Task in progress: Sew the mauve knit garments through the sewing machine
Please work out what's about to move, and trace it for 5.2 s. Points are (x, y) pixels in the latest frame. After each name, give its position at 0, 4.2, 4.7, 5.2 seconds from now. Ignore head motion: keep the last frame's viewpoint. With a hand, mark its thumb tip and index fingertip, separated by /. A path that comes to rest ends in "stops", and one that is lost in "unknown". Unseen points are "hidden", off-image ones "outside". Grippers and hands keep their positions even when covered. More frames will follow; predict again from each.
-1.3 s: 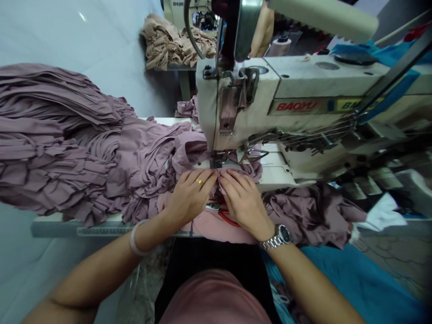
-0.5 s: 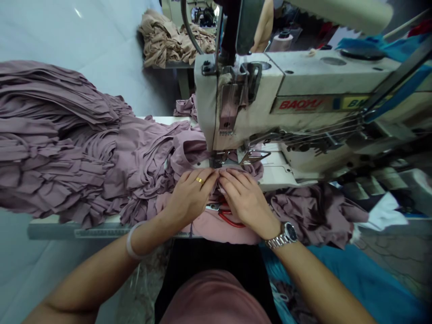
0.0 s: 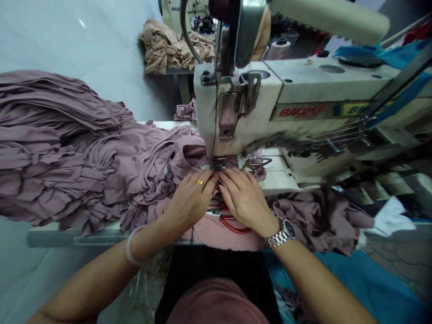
mauve knit garment: hidden (180, 135) (197, 153) (195, 153)
left hand: (213, 190)/(217, 176) (149, 132)/(145, 142) (154, 168)/(154, 162) (162, 176)/(165, 169)

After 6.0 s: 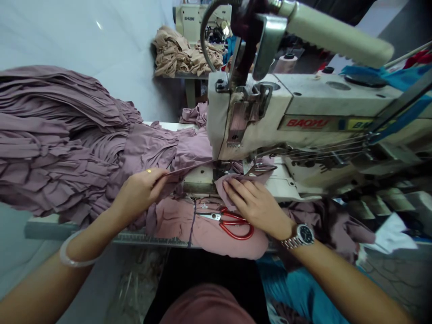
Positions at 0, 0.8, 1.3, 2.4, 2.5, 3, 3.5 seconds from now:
left hand: (167, 179)/(171, 178) (208, 196)/(218, 188) (210, 197)/(219, 184) (210, 195)/(220, 182) (210, 194)/(219, 180) (211, 195)/(218, 188) (218, 195)/(218, 182)
right hand: (236, 199)/(225, 186) (240, 201)/(235, 182) (233, 201)/(227, 183) (228, 200)/(223, 182) (226, 199)/(222, 182) (226, 198)/(220, 187) (226, 189)/(220, 180)

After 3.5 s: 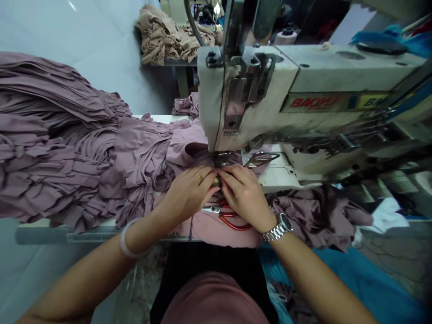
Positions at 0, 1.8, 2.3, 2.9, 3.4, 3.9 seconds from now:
mauve knit garment: hidden (176, 113) (183, 124) (194, 143) (197, 152) (196, 152)
left hand: (216, 189)/(216, 174) (185, 94)/(180, 99) unknown

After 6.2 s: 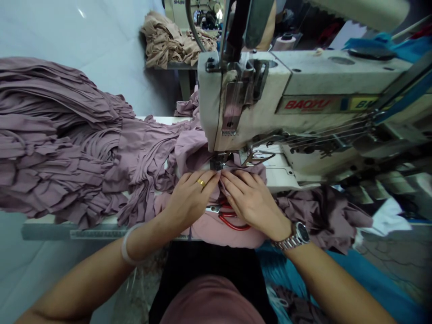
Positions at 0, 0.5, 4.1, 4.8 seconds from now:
left hand: (210, 190)/(219, 175) (208, 187)/(216, 172) (135, 131)/(134, 132) (206, 189)/(216, 180)
right hand: (227, 193)/(221, 178) (223, 191)/(219, 173) (307, 178)/(303, 179) (233, 194)/(227, 180)

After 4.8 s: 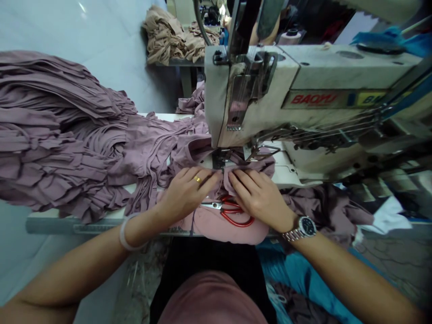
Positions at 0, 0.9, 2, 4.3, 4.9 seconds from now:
mauve knit garment: hidden hidden hidden (194, 131) (195, 147)
left hand: (208, 186)/(218, 177) (212, 186)/(221, 173) (219, 184)/(218, 171) (162, 148)/(175, 137) (152, 167)/(153, 165)
right hand: (235, 190)/(230, 177) (226, 190)/(223, 174) (226, 177)/(220, 170) unknown

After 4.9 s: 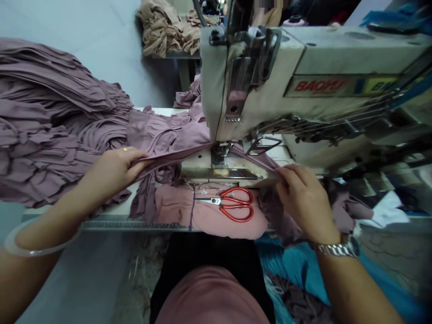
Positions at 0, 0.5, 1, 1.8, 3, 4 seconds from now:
left hand: (148, 162)/(150, 160) (137, 163)/(132, 161) (112, 148)/(120, 153) (208, 182)/(214, 175) (209, 182)/(219, 167) (213, 180)/(218, 174)
right hand: (279, 179)/(274, 169) (280, 186)/(279, 184) (326, 179)/(318, 180) (231, 188)/(228, 171) (225, 186)/(221, 172) (225, 179)/(219, 171)

